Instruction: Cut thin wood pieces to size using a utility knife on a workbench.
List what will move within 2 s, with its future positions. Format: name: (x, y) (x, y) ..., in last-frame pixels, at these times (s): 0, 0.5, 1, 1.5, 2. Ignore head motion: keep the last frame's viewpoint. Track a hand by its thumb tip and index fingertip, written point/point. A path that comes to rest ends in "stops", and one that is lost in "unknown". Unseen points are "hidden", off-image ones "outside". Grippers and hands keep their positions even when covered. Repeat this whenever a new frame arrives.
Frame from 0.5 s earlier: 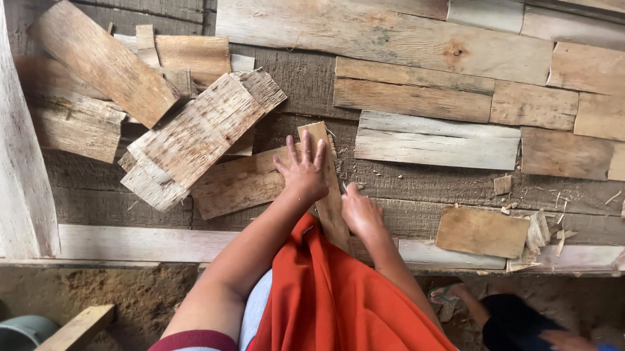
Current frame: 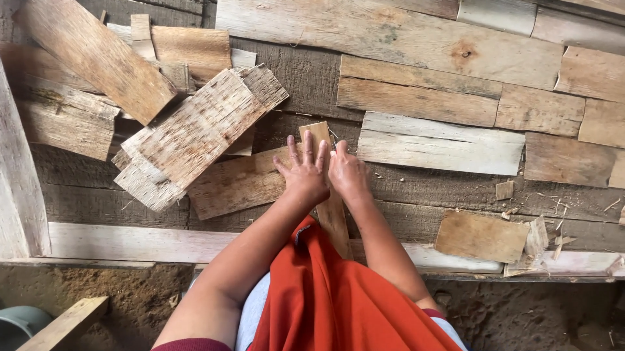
utility knife: (335, 145) (336, 151) (343, 182) (334, 142) (335, 148)
right hand: (332, 157)/(337, 156) (333, 166)/(339, 163) (342, 194)/(348, 188) (332, 154)/(337, 148) (334, 164)/(340, 161)

